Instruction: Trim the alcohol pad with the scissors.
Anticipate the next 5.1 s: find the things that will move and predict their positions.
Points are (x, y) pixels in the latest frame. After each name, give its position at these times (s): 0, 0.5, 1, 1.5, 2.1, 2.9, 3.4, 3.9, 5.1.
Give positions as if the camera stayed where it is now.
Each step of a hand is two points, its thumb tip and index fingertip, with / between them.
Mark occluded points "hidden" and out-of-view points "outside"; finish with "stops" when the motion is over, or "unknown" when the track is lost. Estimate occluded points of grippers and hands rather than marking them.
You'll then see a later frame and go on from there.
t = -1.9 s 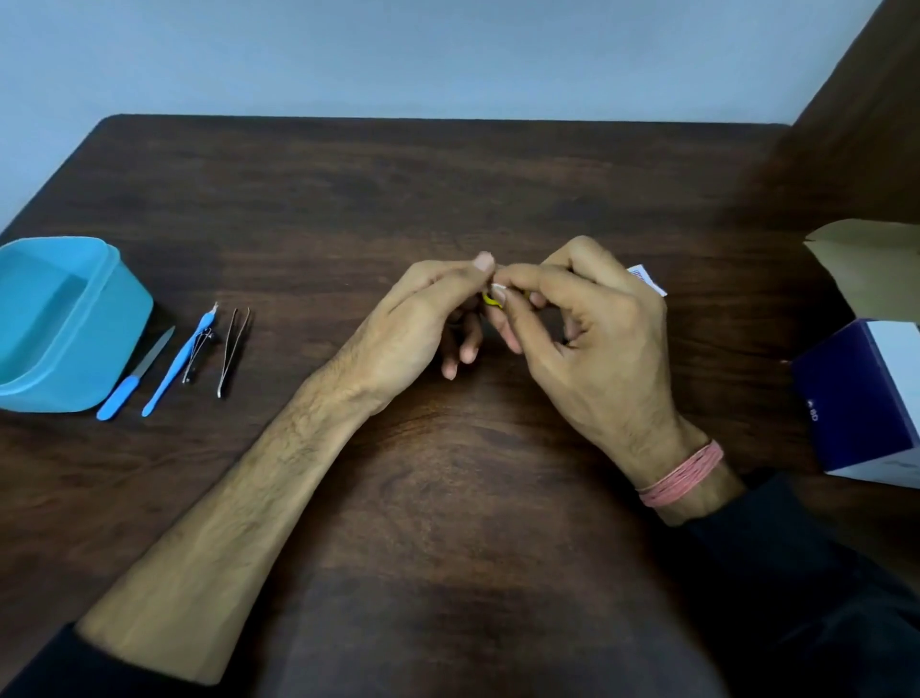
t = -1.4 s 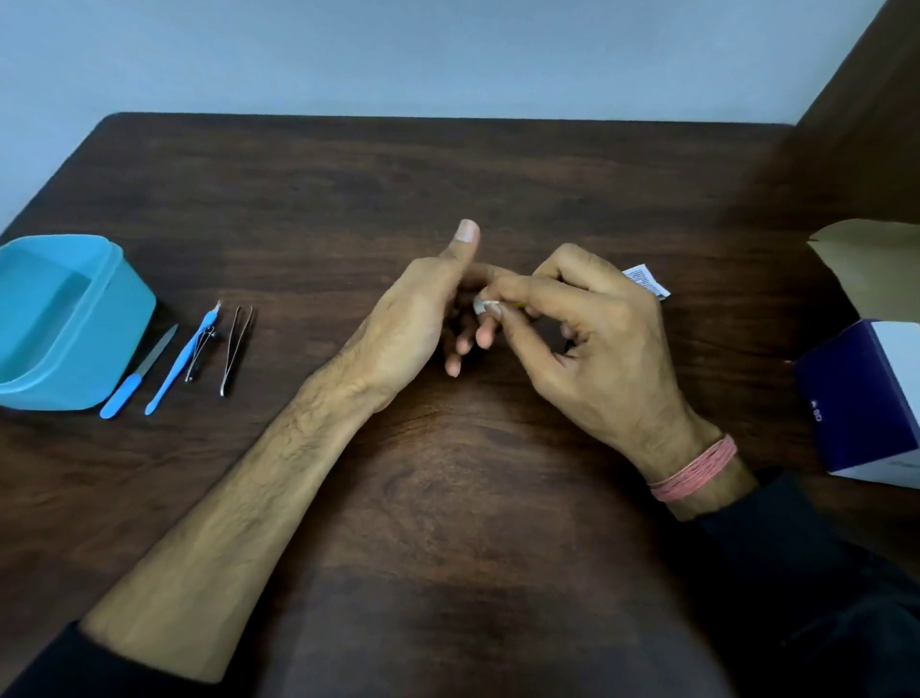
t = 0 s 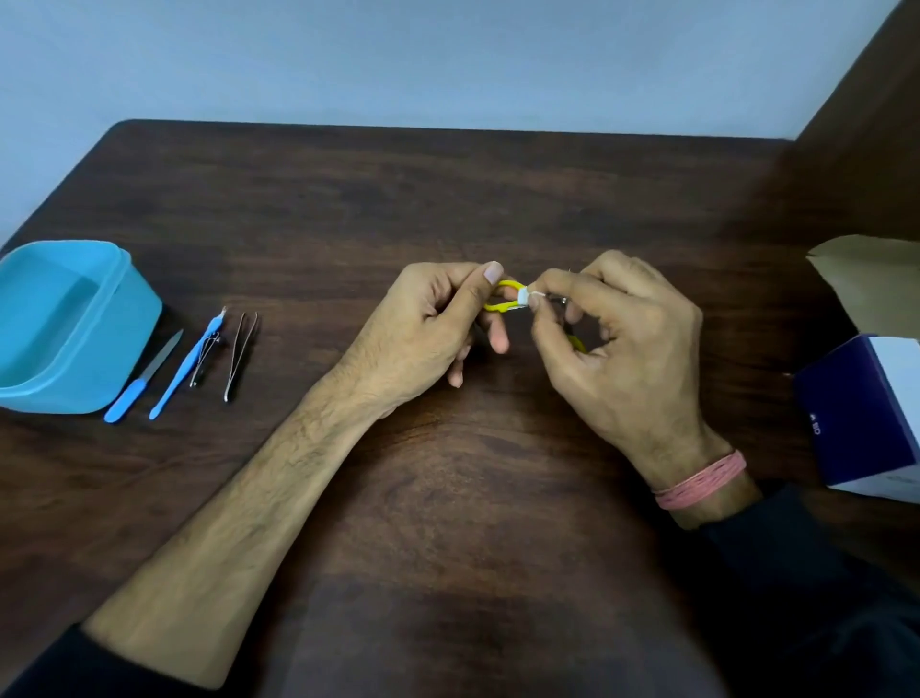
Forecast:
yellow-handled scissors: (532, 299) (535, 287) (547, 248) (533, 255) (533, 267) (535, 275) (541, 283) (531, 276) (519, 274)
small white alcohol pad: (525, 296) (539, 275) (551, 261) (554, 261) (541, 282) (553, 280) (571, 263) (544, 282) (490, 340)
left hand: (488, 269)/(513, 306) (480, 260)/(509, 286) (500, 299)/(519, 270) (511, 320)/(528, 259) (515, 334)/(536, 278) (514, 344)/(543, 286) (511, 347)/(540, 288) (509, 343)/(541, 287) (509, 366)/(520, 283)
right hand: (552, 290)/(548, 294) (571, 277)/(562, 273) (578, 266)/(575, 264) (578, 266)/(577, 262) (567, 283)/(569, 282) (584, 276)/(585, 282) (593, 266)/(593, 273) (568, 285)/(566, 283) (520, 329)/(503, 318)

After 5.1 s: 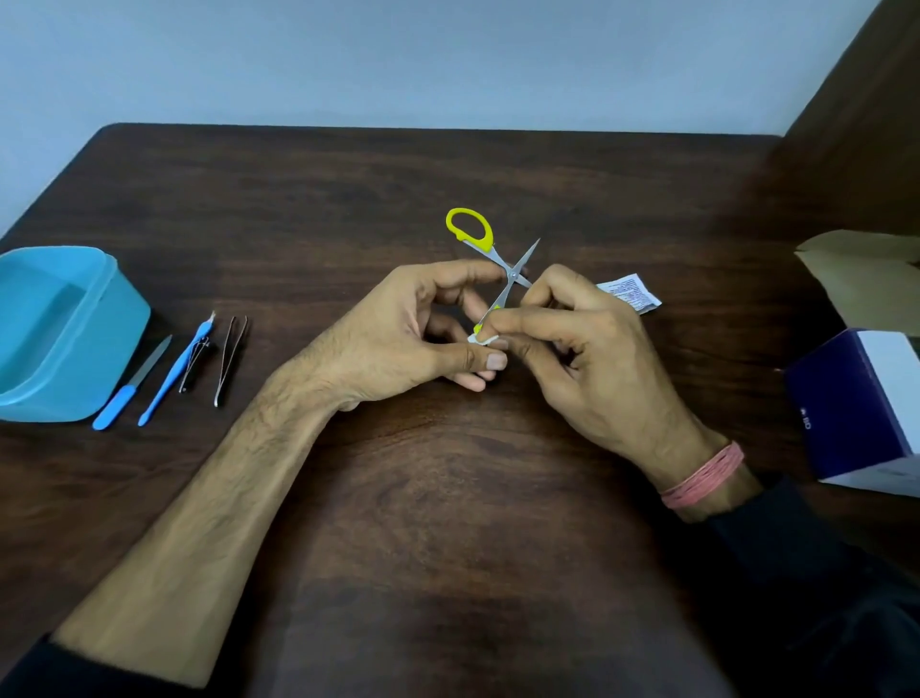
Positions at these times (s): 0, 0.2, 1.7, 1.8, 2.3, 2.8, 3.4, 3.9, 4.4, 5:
yellow-handled scissors: (507, 273) (509, 273) (485, 259) (485, 256) (511, 282) (513, 288) (511, 279) (496, 268) stops
small white alcohol pad: (480, 340) (489, 342) (511, 311) (504, 310) (526, 292) (561, 258) (557, 256) (525, 277) (527, 271) (521, 278)
left hand: (499, 365)/(509, 282) (497, 367)/(511, 283) (472, 293)/(485, 284) (475, 294)/(491, 287) (492, 322)/(502, 312) (490, 320)/(498, 329) (495, 320)/(487, 304) (493, 299)/(499, 292) (492, 292)/(494, 290) (488, 292)/(490, 293)
right hand: (510, 328)/(492, 318) (510, 328)/(487, 318) (545, 296)/(532, 292) (539, 297)/(527, 292) (542, 291)/(540, 288) (569, 259)/(577, 261) (567, 262)/(574, 260) (535, 286)/(539, 275) (547, 278)/(545, 272) (548, 283)/(538, 283)

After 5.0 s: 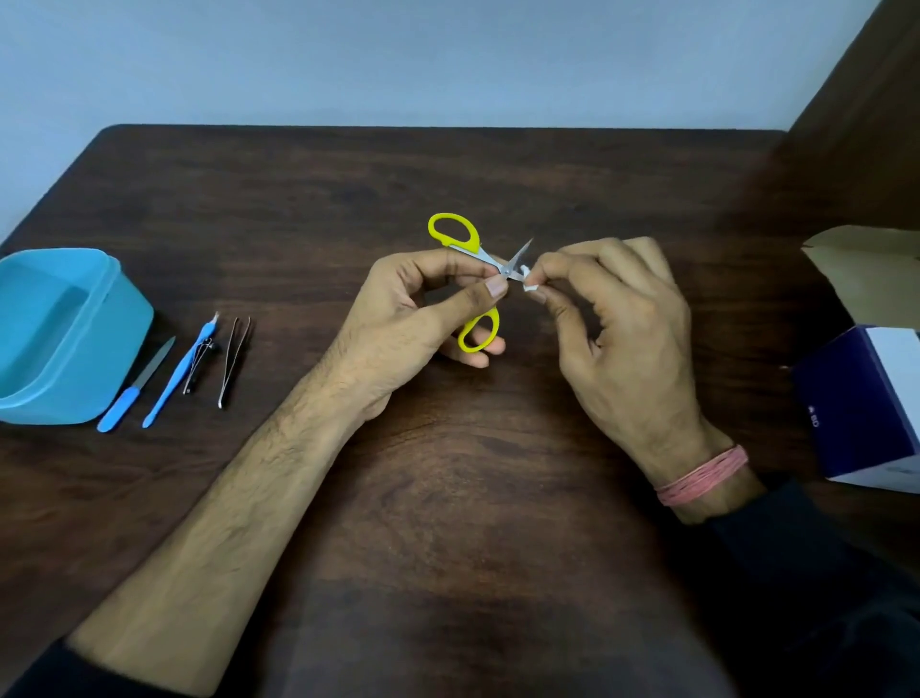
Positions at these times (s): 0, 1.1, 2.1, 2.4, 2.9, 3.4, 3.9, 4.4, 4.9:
yellow-handled scissors: (499, 266) (508, 270) (499, 257) (514, 277) (528, 322) (525, 334) (528, 324) stops
small white alcohol pad: (526, 276) (534, 290) (547, 284) (532, 284) (524, 298) (518, 303) (527, 291) (533, 284) (521, 291)
left hand: (493, 290)/(495, 291) (501, 301)/(501, 292) (494, 280)/(494, 278) (507, 305)/(511, 302) (509, 329)/(526, 332) (505, 338)/(517, 340) (511, 332)/(528, 299) (505, 328)/(518, 310) (504, 320)/(518, 291)
right hand: (554, 281)/(543, 281) (537, 302)/(540, 291) (554, 290)/(556, 287) (554, 289)/(551, 275) (537, 302)/(546, 302) (527, 307)/(534, 301) (538, 296)/(546, 294) (541, 292)/(548, 292) (531, 298)/(536, 290)

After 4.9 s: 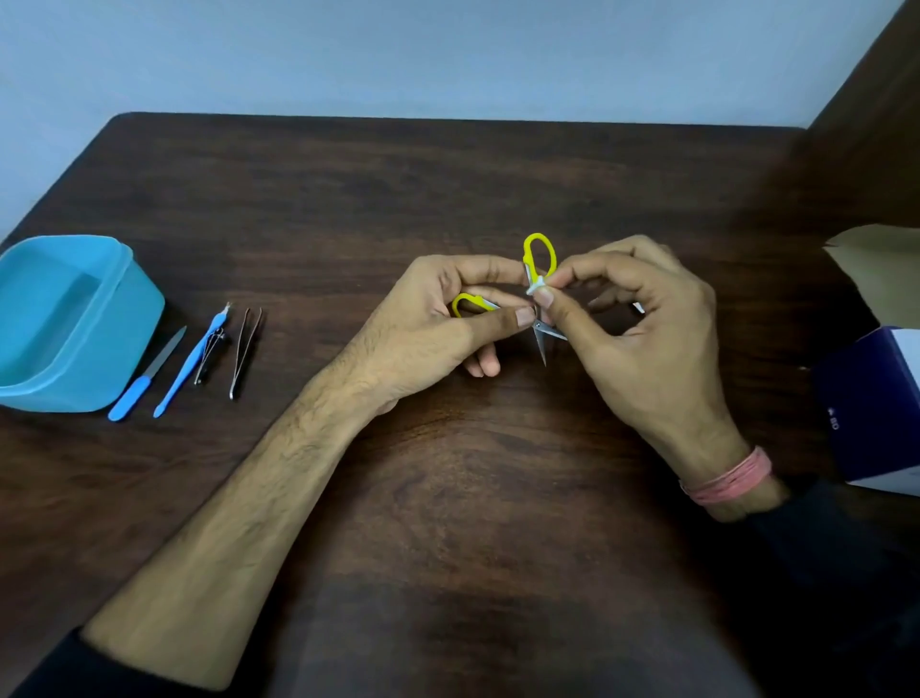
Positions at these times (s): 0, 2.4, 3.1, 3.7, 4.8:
yellow-handled scissors: (536, 318) (531, 343) (507, 275) (493, 279) (511, 278)
small white alcohol pad: (536, 286) (529, 305) (531, 330) (542, 317) (549, 291)
left hand: (519, 315)/(533, 286) (518, 336)/(538, 321) (495, 282)/(499, 233) (483, 301)/(494, 246) (505, 287)/(503, 246)
right hand: (547, 293)/(552, 286) (564, 295)/(549, 287) (543, 334)/(540, 332) (552, 312)/(548, 312) (561, 292)/(565, 286)

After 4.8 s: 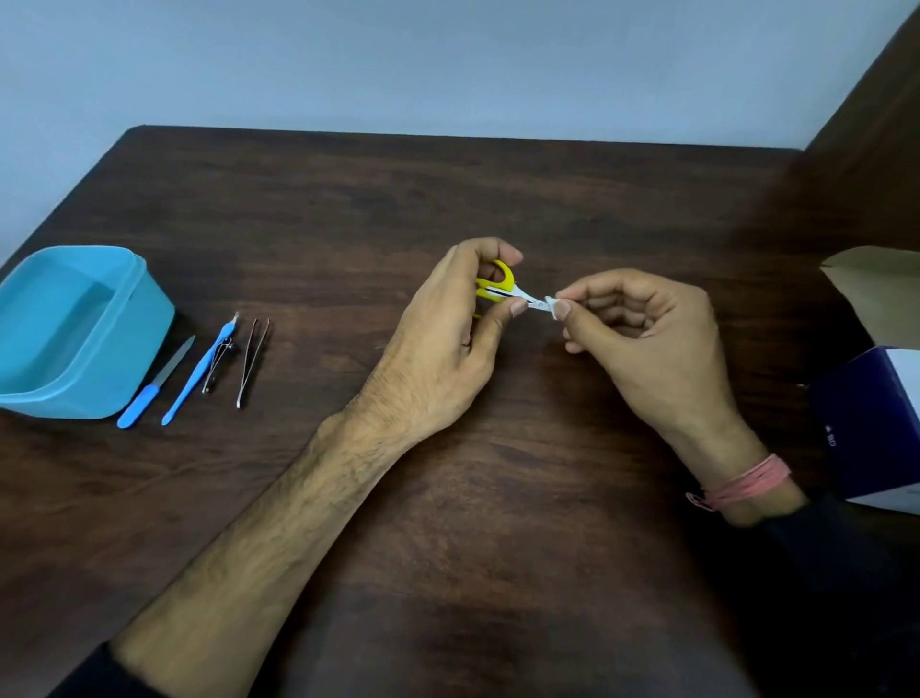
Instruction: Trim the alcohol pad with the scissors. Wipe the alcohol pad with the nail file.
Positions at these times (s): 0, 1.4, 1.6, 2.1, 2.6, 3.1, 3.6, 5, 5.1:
yellow-handled scissors: (515, 292) (526, 300) (506, 265) (480, 305) (302, 325) outside (40, 307) (72, 352) (72, 352)
small white alcohol pad: (552, 305) (578, 307) (597, 295) (528, 325) (451, 398) (188, 367) (158, 390) (249, 384) (257, 387)
left hand: (509, 301)/(508, 261) (499, 293)/(503, 284) (501, 278)/(490, 251) (465, 327)/(449, 282) (284, 367)/(252, 331) outside (20, 337)/(14, 297) (127, 433)/(106, 427) (126, 432)/(111, 404)
right hand: (563, 307)/(567, 300) (594, 312)/(586, 305) (608, 295)/(605, 292) (542, 330)/(534, 323) (468, 399)/(461, 394) (207, 368)/(199, 364) (177, 390)/(163, 389) (254, 390)/(243, 371) (261, 394)/(251, 373)

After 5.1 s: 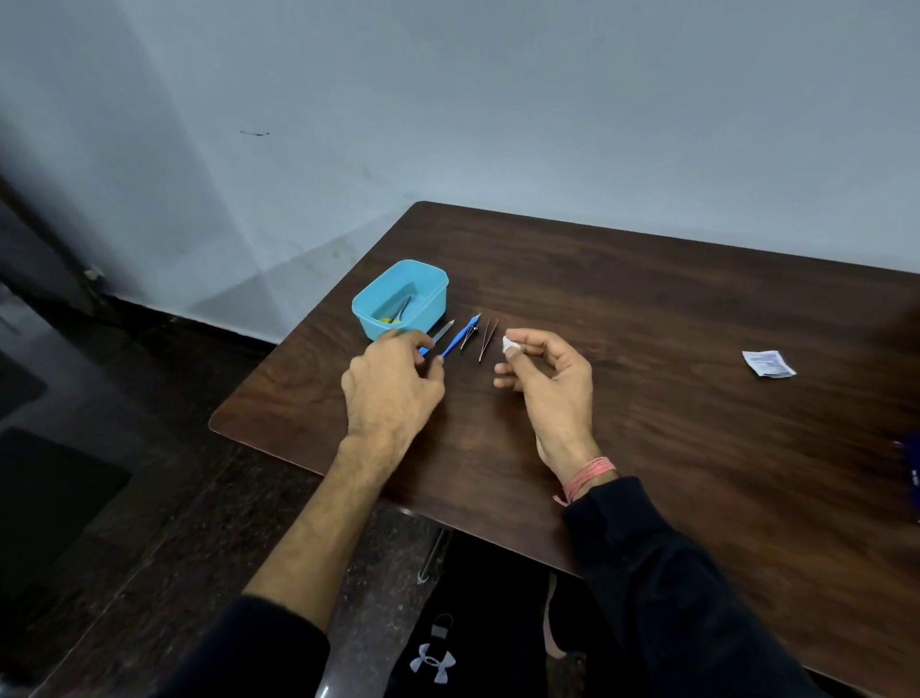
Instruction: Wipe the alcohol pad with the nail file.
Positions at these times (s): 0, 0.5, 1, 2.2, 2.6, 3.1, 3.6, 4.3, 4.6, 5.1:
small white alcohol pad: (509, 345) (540, 354) (538, 362) (661, 314) (662, 294) (643, 307) (651, 296) (659, 297) (671, 292) (681, 294)
blue-handled nail file: (436, 338) (436, 342) (392, 284) (639, 294) (660, 280) (655, 288) (655, 283) (650, 303) (651, 300) (654, 314)
left hand: (440, 352)/(432, 338) (430, 346)/(420, 345) (390, 308)/(392, 311) (620, 315)/(623, 313) (638, 298)/(639, 296) (631, 302)/(630, 303) (632, 301)/(630, 303) (641, 319)/(639, 309) (636, 307)/(635, 311) (640, 317)/(648, 309)
right hand: (510, 349)/(508, 337) (537, 357)/(525, 344) (531, 365)/(535, 356) (667, 317)/(663, 309) (667, 300)/(669, 300) (645, 312)/(646, 311) (646, 304)/(649, 302) (655, 304)/(662, 303) (675, 293)/(679, 287) (681, 299)/(688, 294)

